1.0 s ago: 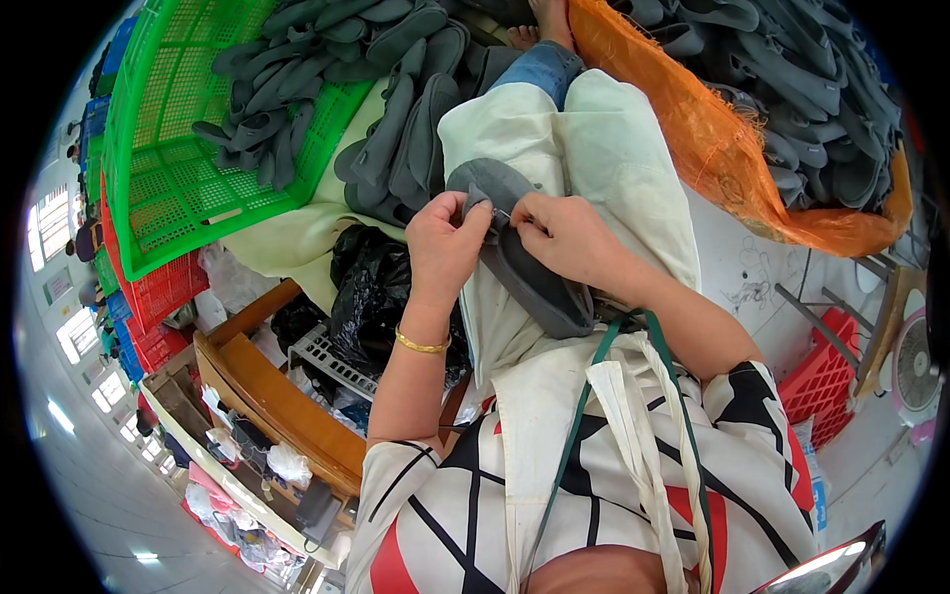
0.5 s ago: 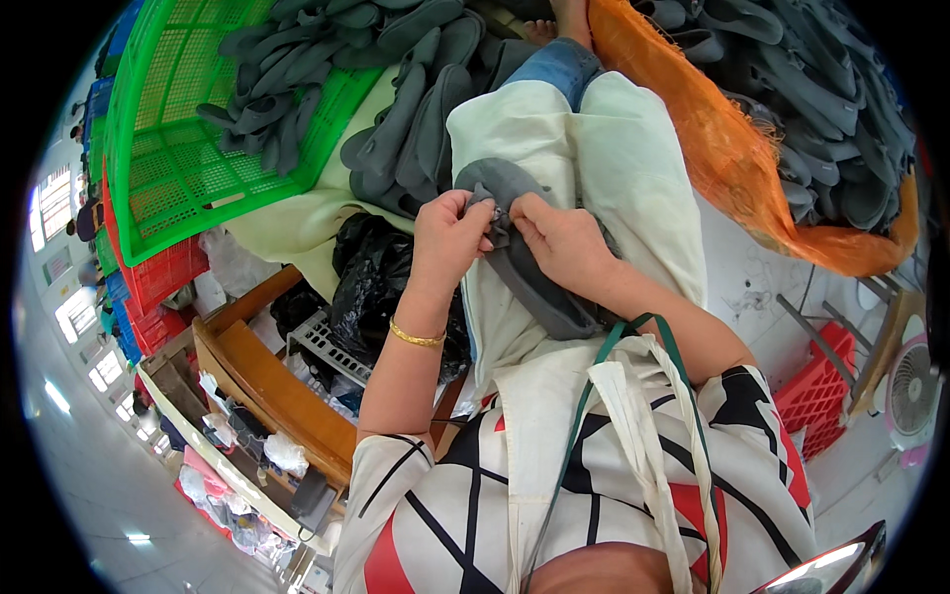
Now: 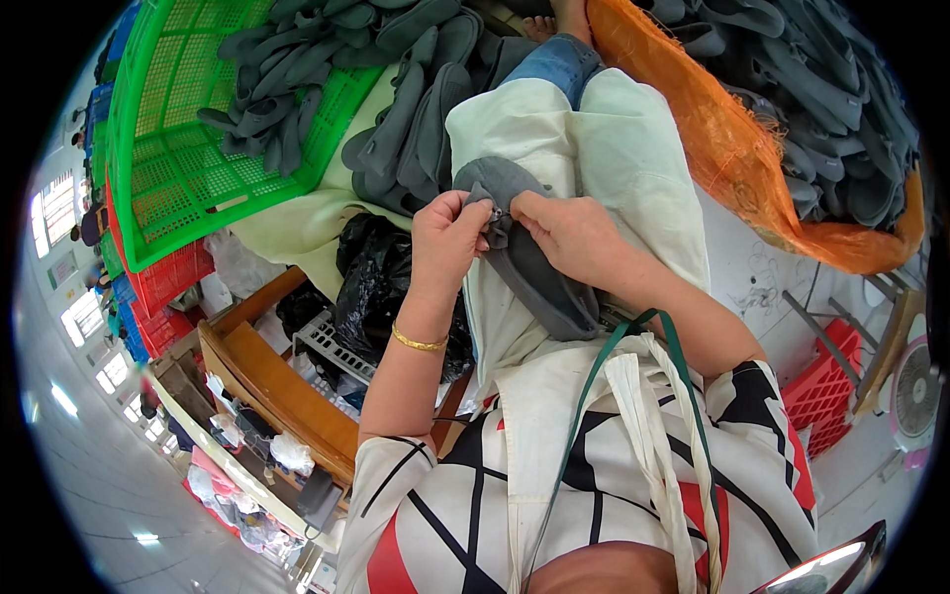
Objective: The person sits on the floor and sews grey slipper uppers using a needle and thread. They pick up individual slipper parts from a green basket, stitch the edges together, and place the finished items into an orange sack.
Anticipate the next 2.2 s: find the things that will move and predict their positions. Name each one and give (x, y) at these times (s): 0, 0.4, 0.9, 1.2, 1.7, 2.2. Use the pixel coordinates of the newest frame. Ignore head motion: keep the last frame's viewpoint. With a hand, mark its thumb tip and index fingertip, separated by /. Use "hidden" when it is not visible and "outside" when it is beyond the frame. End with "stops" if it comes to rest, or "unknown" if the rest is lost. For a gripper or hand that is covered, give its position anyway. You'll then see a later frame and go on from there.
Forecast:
sewing needle with thread: (505, 212) (502, 215) (494, 200) (489, 202) (515, 154) (671, 98)
left hand: (487, 200)/(488, 211) (485, 200)/(489, 212) (487, 200)/(490, 206) (492, 202)/(492, 211) (504, 219)/(479, 208) (501, 241)/(521, 220)
right hand: (528, 220)/(524, 213) (525, 219)/(520, 212) (504, 201)/(512, 195) (503, 199)/(508, 195) (517, 125)/(510, 145) (686, 90)/(674, 76)

